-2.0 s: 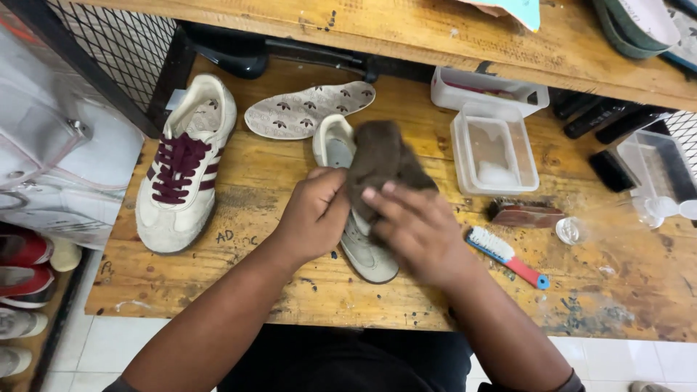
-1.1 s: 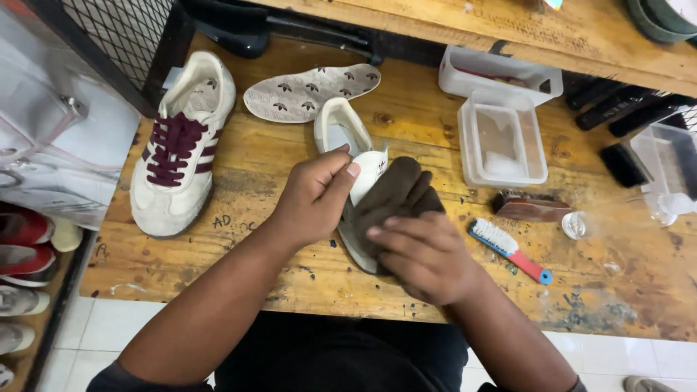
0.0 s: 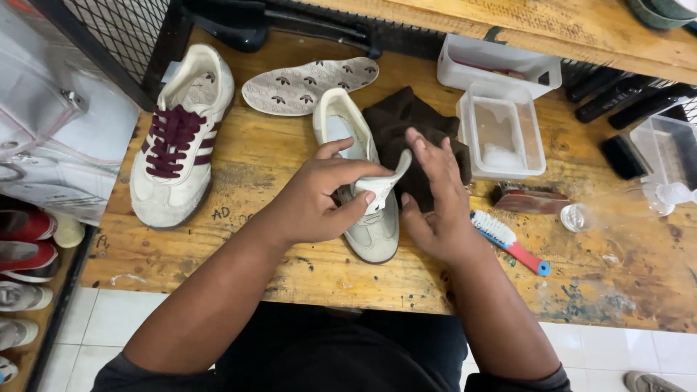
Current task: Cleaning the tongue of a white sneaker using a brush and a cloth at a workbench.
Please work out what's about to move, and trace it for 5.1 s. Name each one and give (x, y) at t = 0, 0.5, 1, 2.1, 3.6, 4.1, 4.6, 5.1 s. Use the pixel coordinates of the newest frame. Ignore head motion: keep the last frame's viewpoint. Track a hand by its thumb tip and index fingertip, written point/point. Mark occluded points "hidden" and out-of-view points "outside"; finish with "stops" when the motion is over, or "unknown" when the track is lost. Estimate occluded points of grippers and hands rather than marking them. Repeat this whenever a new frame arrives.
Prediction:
left hand: (371, 195)/(389, 176) (369, 215)/(382, 183) (367, 219)/(366, 202) (354, 193)/(346, 204) (349, 210)/(353, 203) (329, 216)/(332, 203) (333, 243)/(335, 260) (338, 248)/(340, 259)
right hand: (404, 194)/(415, 143) (400, 204)/(423, 167) (403, 222)/(410, 221) (377, 246)/(386, 250) (401, 237)/(375, 215) (385, 253)/(365, 245) (363, 276)/(353, 263) (389, 267)/(384, 249)

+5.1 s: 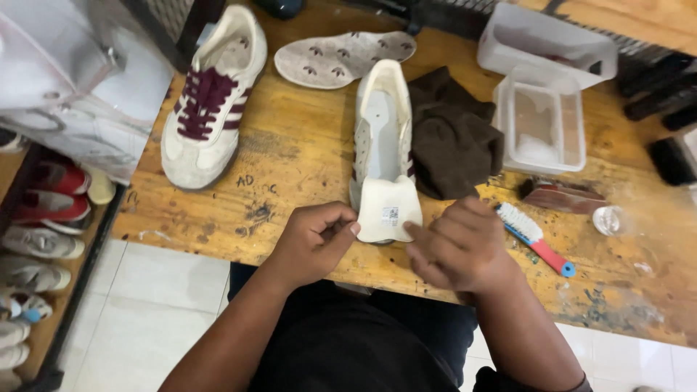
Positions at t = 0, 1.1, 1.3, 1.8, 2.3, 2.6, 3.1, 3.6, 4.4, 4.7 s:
brown wooden shoe brush: (562, 196) (560, 192) (578, 196) (616, 183) (594, 114) (569, 99) (546, 107) (555, 111) (593, 101) (590, 105)
left hand: (357, 226)/(359, 237) (361, 224)/(359, 234) (360, 225)/(357, 233) (360, 223)/(360, 231) (355, 224)/(355, 231) (350, 219)/(353, 230) (350, 212)/(354, 223) (347, 210)/(354, 220) (347, 208)/(352, 216) (345, 203)/(351, 211)
right hand: (408, 249)/(405, 231) (573, 204)/(581, 182) (596, 212)/(601, 182) (637, 193)/(607, 169) (613, 119)/(618, 101) (568, 90)/(561, 108) (543, 93)/(549, 134) (564, 108)/(572, 88) (582, 126)/(629, 95) (580, 128)/(628, 97)

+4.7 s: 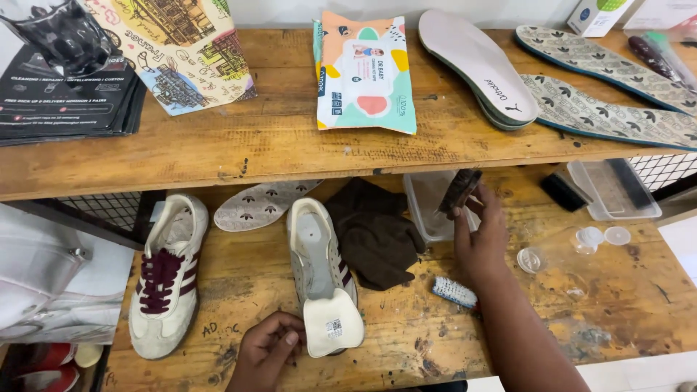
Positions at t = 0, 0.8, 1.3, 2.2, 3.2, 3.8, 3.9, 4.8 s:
left hand: (295, 330)/(305, 333) (290, 328)/(300, 324) (284, 328)/(295, 324) (275, 316)/(289, 313) (277, 305)/(292, 305) stops

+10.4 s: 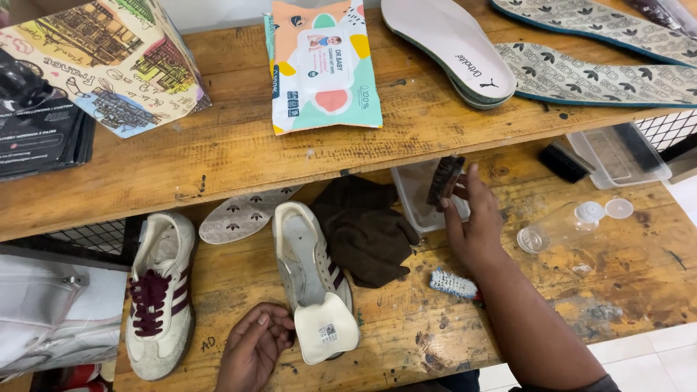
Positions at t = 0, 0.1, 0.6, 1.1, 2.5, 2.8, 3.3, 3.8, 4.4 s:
brown wooden shoe brush: (445, 182) (444, 182) (443, 182) (445, 181) (443, 182) (443, 182) (445, 181) (446, 178) (425, 184)
right hand: (446, 202)/(477, 167) (445, 202)/(470, 168) (446, 203)/(462, 172) (446, 203)/(473, 169) (444, 204)/(479, 168) (447, 203)/(465, 171) (446, 202)/(480, 169) (448, 201)/(465, 170) (437, 199)/(437, 182)

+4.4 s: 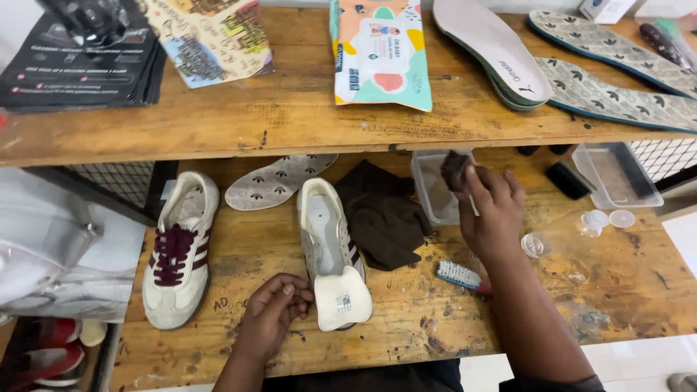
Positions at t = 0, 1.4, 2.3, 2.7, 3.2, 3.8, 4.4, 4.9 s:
white unlaced sneaker: (331, 253) (324, 251) (315, 246) stops
brown wooden shoe brush: (456, 172) (328, 291) (339, 305) (367, 278) (370, 276) (337, 310) (358, 281) (357, 274)
left hand: (292, 288)/(304, 288) (332, 327)/(321, 330) (349, 326)/(346, 308) (356, 325)/(350, 294) (357, 325)/(352, 290) (349, 331)/(340, 337) (360, 326)/(342, 325) (357, 325)/(347, 317)
right hand: (464, 189)/(469, 170) (340, 317)/(331, 280) (350, 328)/(344, 299) (370, 296)/(370, 270) (373, 298)/(374, 270) (348, 328)/(337, 304) (366, 302)/(364, 281) (369, 301)/(364, 272)

